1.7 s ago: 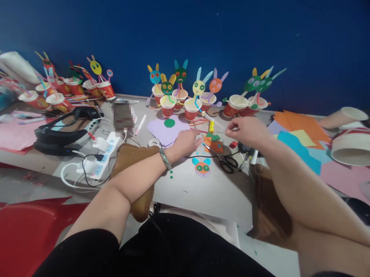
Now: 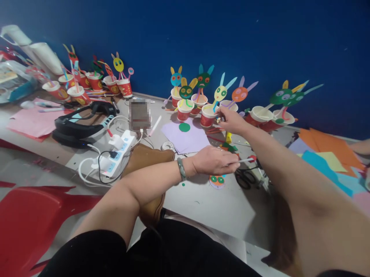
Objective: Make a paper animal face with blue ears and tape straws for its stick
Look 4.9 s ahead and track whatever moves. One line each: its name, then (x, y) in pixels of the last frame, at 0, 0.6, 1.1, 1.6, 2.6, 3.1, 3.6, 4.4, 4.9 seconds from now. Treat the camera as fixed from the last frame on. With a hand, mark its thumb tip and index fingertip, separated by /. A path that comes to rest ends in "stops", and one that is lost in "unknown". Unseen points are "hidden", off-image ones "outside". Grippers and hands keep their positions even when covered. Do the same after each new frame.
white straw: (245, 160) (241, 158) (239, 156) (234, 160) (214, 137) (221, 151) (204, 130) (200, 127) (203, 127)
white straw: hidden hidden hidden hidden (231, 142) (226, 145) (206, 130) (202, 127) (206, 128)
pink straw: hidden hidden hidden hidden hidden hidden (216, 134) (215, 137) (239, 131)
left hand: (240, 165)/(230, 165) (240, 163)/(228, 164) (237, 163)/(233, 161) (239, 162)/(234, 162) (217, 139)/(223, 141) (228, 147)/(227, 150) (206, 133)/(211, 134) (204, 131)/(208, 131) (208, 132)/(210, 131)
right hand: (218, 123)/(212, 116) (230, 121)/(221, 109) (208, 121)/(211, 120) (214, 115)/(212, 118) (232, 128)/(232, 137) (224, 138)/(225, 150) unknown

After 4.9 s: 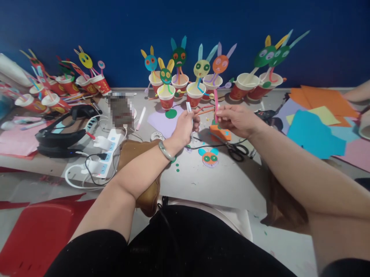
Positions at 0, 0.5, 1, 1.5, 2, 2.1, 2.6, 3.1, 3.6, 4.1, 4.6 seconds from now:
white straw: (188, 109) (197, 113) (198, 114) (204, 137) (202, 143) (202, 144) (200, 149) (203, 147) (209, 149) (212, 144) (212, 143)
white straw: (190, 109) (201, 113) (202, 115) (211, 126) hidden hidden hidden hidden hidden hidden hidden
pink straw: (216, 104) (215, 114) (219, 116) (225, 133) (229, 124) (230, 123) (232, 121) (223, 128) (230, 130) (224, 134) (222, 134)
left hand: (193, 113)/(195, 112) (208, 116)/(206, 120) (211, 116)/(207, 124) (212, 128)/(215, 131) (219, 132)/(219, 142) (221, 135)/(221, 142) (220, 132)/(221, 138) (217, 133)/(224, 141) (225, 138)/(226, 146) (222, 133)/(222, 139) (222, 132)/(222, 137)
right hand: (210, 113)/(218, 116) (205, 124)/(212, 127) (205, 127)/(210, 131) (220, 128)/(220, 129) (209, 129)/(217, 120) (212, 127)/(214, 120) (218, 125)/(216, 127) (217, 124)/(218, 128) (216, 127)/(217, 129) (211, 127)/(213, 127) (212, 125)/(211, 125)

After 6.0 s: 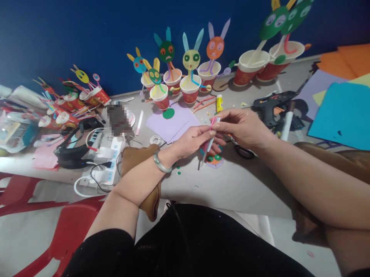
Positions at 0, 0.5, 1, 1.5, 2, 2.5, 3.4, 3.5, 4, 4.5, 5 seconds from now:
white straw: (208, 148) (206, 147) (203, 147) (202, 146) (206, 147) (211, 133) (228, 119) (227, 116) (192, 108) (190, 108) (197, 113)
pink straw: (210, 132) (208, 136) (206, 132) (208, 132) (207, 141) (209, 130) (222, 121) (221, 119) (190, 109) (187, 110) (193, 114)
roll of clear tape: (156, 141) (156, 141) (156, 141) (156, 141) (156, 141) (156, 141) (156, 140) (156, 140) (192, 101) (218, 107) (213, 120)
left hand: (223, 127)/(224, 135) (218, 126)/(220, 133) (220, 121)/(219, 131) (223, 123)/(218, 134) (226, 131)/(224, 132) (222, 139)/(229, 120) (200, 121)/(218, 123) (209, 126)/(222, 121) (196, 109)/(198, 116) (192, 108)/(200, 112) (204, 113)/(198, 124)
right hand: (210, 125)/(214, 122) (206, 123)/(210, 124) (204, 125)/(203, 121) (205, 123)/(207, 122) (207, 123)/(212, 123) (206, 121)/(211, 119) (161, 141)/(161, 138) (160, 142)/(159, 140) (193, 105)/(198, 102) (225, 100)/(213, 104) (214, 105)/(212, 119)

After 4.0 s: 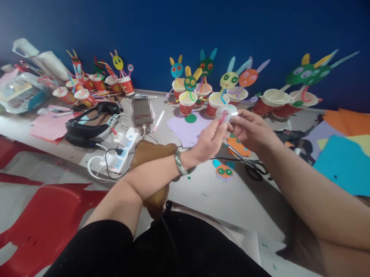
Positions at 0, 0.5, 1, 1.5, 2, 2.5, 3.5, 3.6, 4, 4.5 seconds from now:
white straw: (224, 120) (220, 120) (225, 126) (223, 127) (223, 126) (226, 127) (230, 134) (229, 134) (229, 132) (224, 131)
pink straw: (222, 120) (216, 120) (222, 126) (220, 126) (220, 127) (222, 128) (227, 134) (227, 134) (227, 132) (223, 131)
roll of clear tape: (227, 114) (251, 125) (243, 136) (237, 137) (239, 129) (239, 129) (242, 139) (241, 141) (245, 139) (243, 135)
left hand: (228, 122)/(228, 129) (221, 120)/(228, 126) (232, 128)/(224, 136) (231, 129)/(223, 135) (231, 128)/(225, 133) (246, 131)/(234, 136) (260, 144)/(234, 144) (260, 145)/(231, 144) (254, 140)/(232, 142) (248, 138)/(229, 139)
right hand: (229, 117)/(229, 117) (260, 121)/(244, 122) (248, 123)/(239, 135) (235, 138)/(234, 141) (239, 131)/(236, 138) (244, 134)/(239, 136) (238, 141)/(240, 135) (238, 142)/(239, 137) (239, 141)/(241, 134) (242, 139)/(242, 137)

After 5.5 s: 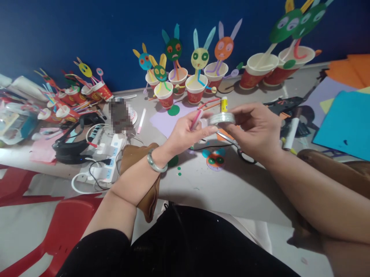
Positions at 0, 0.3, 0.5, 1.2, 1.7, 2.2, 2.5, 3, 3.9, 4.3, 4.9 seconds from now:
pink straw: (197, 119) (198, 121) (200, 123) (206, 133) (200, 125) (195, 120) (196, 121) (199, 125) stops
roll of clear tape: (221, 119) (216, 120) (211, 119) (212, 121) (215, 121) (220, 122) (218, 125) (216, 130) (214, 134) (213, 134) (212, 129)
left hand: (223, 126)/(210, 120) (226, 133)/(208, 126) (220, 132)/(206, 126) (216, 135)/(210, 127) (222, 134)/(206, 129) (224, 131)/(210, 122) (221, 129)/(209, 128) (225, 136)/(208, 133) (220, 140)/(203, 136) (219, 138)/(203, 136) (223, 130)/(203, 133)
right hand: (218, 122)/(224, 117) (214, 129)/(221, 114) (215, 127)/(221, 120) (223, 124)/(222, 127) (222, 125)/(226, 118) (220, 124)/(211, 116) (219, 126)/(209, 115) (216, 129)/(207, 123) (214, 136)/(203, 128) (214, 133)/(201, 127) (216, 130)/(206, 119)

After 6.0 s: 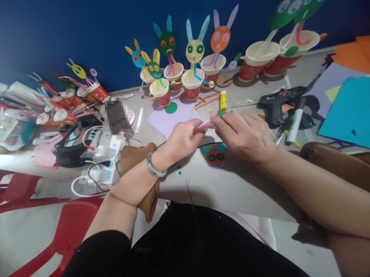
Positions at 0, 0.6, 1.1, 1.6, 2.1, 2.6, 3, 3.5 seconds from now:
pink straw: (202, 128) (203, 126) (200, 126) (186, 114) (183, 110) (193, 117) (194, 119) (190, 115)
roll of clear tape: (210, 130) (209, 131) (211, 129) (220, 120) (224, 117) (203, 137) (221, 143) (222, 136)
left hand: (202, 131)/(193, 136) (200, 132)/(194, 132) (204, 129)/(193, 134) (193, 119)/(190, 124) (193, 114)/(191, 120) (203, 126)/(202, 129) (211, 125)/(203, 131) (202, 121)/(199, 126)
right hand: (216, 125)/(204, 116) (214, 128)/(203, 120) (215, 127)/(203, 121) (220, 122)/(221, 118) (222, 118)/(231, 115) (204, 146)/(196, 130) (208, 133)/(213, 138) (210, 123)/(208, 133)

